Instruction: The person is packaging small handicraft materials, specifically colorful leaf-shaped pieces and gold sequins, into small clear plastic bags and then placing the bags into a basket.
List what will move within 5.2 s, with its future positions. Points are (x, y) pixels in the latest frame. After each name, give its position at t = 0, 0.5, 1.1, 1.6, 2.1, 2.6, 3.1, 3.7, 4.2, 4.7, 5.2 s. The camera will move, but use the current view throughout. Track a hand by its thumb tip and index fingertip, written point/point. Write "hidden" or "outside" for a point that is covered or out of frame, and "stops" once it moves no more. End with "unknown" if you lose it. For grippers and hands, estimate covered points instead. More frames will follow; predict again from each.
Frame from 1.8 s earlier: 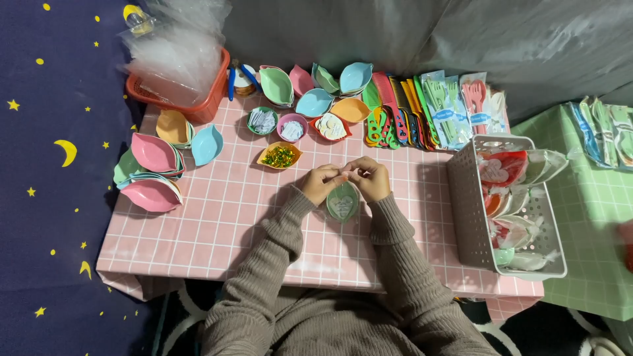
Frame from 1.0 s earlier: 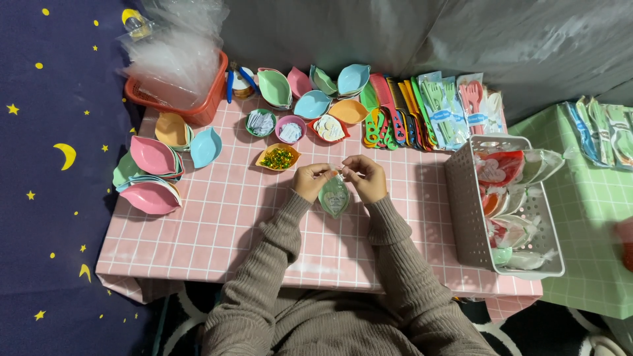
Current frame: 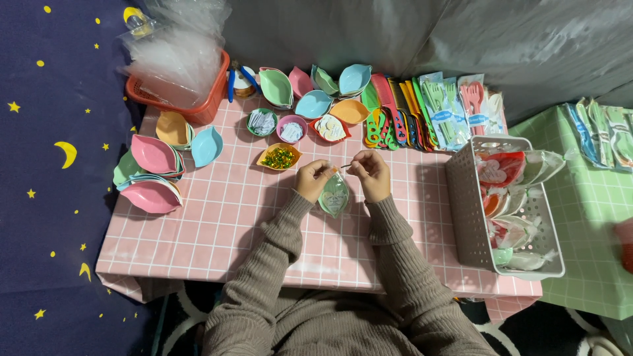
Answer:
green leaf-shaped dish in a clear bag: (334, 195) (335, 195) (335, 192) (330, 190) (330, 194) (328, 192) (329, 191) (331, 204) (295, 186) (234, 171) (237, 172)
left hand: (334, 168)/(333, 167) (340, 169)/(337, 165) (340, 166)/(340, 160) (333, 166)/(331, 159) (336, 169)/(332, 162) (333, 165)/(330, 160) (332, 165)/(327, 157) (347, 181)/(345, 172) (302, 162)/(300, 154) (218, 150)/(214, 148) (221, 149)/(219, 148)
right hand: (352, 161)/(355, 156) (344, 166)/(351, 158) (341, 166)/(350, 160) (342, 165)/(346, 153) (335, 171)/(345, 157) (350, 164)/(351, 158) (356, 160)/(356, 153) (354, 161)/(355, 153) (344, 171)/(341, 169) (326, 172)/(326, 169) (296, 146)/(292, 140)

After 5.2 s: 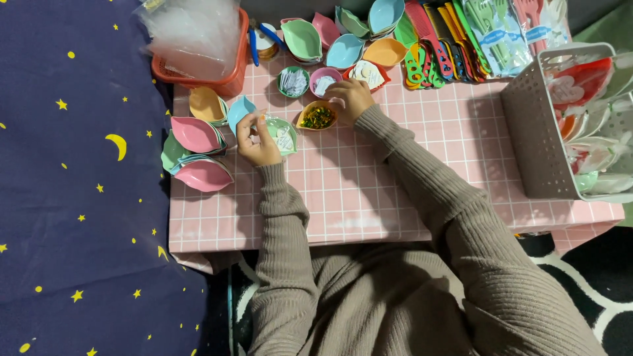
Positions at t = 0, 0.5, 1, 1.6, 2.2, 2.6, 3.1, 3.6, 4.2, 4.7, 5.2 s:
green leaf-shaped dish in a clear bag: (281, 137) (283, 137) (285, 138) (286, 140) (284, 140) (286, 139) (320, 141) (391, 125) (390, 130) stops
left hand: (261, 115)/(258, 115) (265, 114)/(261, 113) (265, 115)/(260, 115) (267, 116)/(262, 116) (263, 117)/(258, 115) (263, 117)/(259, 116) (303, 116)/(295, 115) (390, 98)/(386, 96) (388, 104)/(384, 105) stops
right hand: (330, 101)/(325, 96) (323, 121)/(329, 116) (328, 115)/(329, 109) (361, 114)/(356, 110) (345, 109)/(346, 105) (329, 102)/(325, 96) (378, 99)/(378, 89) (399, 97)/(398, 89) (390, 101)/(392, 94) (391, 100)/(393, 95) (388, 108)/(390, 102)

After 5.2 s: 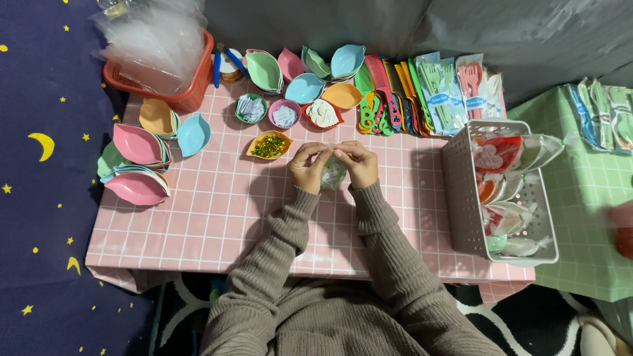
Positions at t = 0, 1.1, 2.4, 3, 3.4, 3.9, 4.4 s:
left hand: (333, 149)/(328, 149) (331, 152)/(327, 150) (329, 149)/(331, 149) (337, 153)/(347, 151) (338, 153)/(346, 149) (337, 158)/(342, 149) (336, 153)/(332, 141)
right hand: (333, 151)/(335, 145) (332, 153)/(333, 147) (334, 152)/(337, 148) (344, 146)/(347, 142) (346, 146)/(348, 139) (341, 146)/(345, 139) (339, 149)/(346, 129)

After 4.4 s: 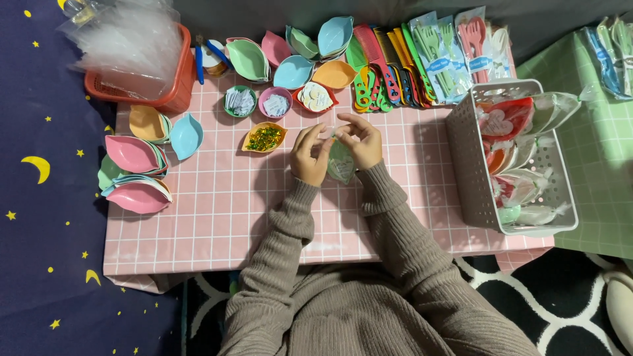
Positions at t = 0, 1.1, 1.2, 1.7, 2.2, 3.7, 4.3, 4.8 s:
green leaf-shaped dish in a clear bag: (340, 161) (337, 158) (337, 159) (339, 146) (341, 143) (505, 117) (500, 116) (501, 111)
left hand: (331, 137)/(325, 125) (334, 137)/(330, 135) (333, 136)/(331, 137) (343, 144)/(334, 126) (332, 138)/(333, 129) (339, 150)/(344, 144) stops
right hand: (334, 133)/(339, 111) (335, 138)/(344, 117) (334, 139)/(343, 120) (349, 121)/(359, 105) (352, 122)/(356, 114) (525, 111)/(532, 109) (513, 105)/(520, 100) (496, 128)/(499, 77)

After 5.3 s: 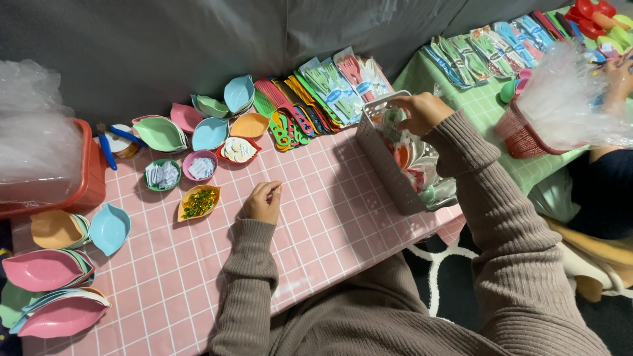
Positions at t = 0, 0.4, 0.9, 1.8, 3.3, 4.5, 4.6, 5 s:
left hand: (277, 191)/(281, 184) (277, 192)/(280, 184) (278, 193)/(281, 184) (277, 194)/(281, 185) (258, 187)/(255, 176) (72, 184)/(66, 187) (72, 182)/(70, 188) (88, 206)/(80, 206)
right hand: (396, 129)/(389, 105) (401, 128)/(393, 99) (404, 135)/(405, 108) (406, 132)/(406, 105) (276, 192)/(272, 167) (277, 188)/(272, 169) stops

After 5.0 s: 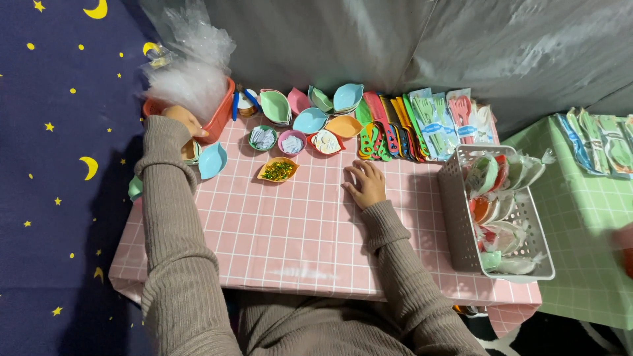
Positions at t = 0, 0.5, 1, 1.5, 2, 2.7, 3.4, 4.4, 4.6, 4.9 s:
empty clear plastic bag: hidden (191, 99) (318, 177) (328, 190) (332, 192) (324, 187) (333, 205) (329, 227) stops
left hand: (206, 136)/(201, 134) (175, 94)/(163, 90) (293, 177)/(296, 159) (308, 183)/(306, 180) (315, 197)/(315, 195) (312, 194)/(306, 172) (320, 199)/(309, 171) (323, 198)/(320, 197) stops
right hand: (343, 184)/(346, 169) (344, 184)/(346, 169) (368, 181)/(341, 172) (350, 170)/(347, 171) (353, 172)/(347, 167) (327, 212)/(325, 205) (333, 189)/(334, 182) (328, 188)/(330, 194) (327, 190)/(325, 189) (327, 198)/(329, 197)

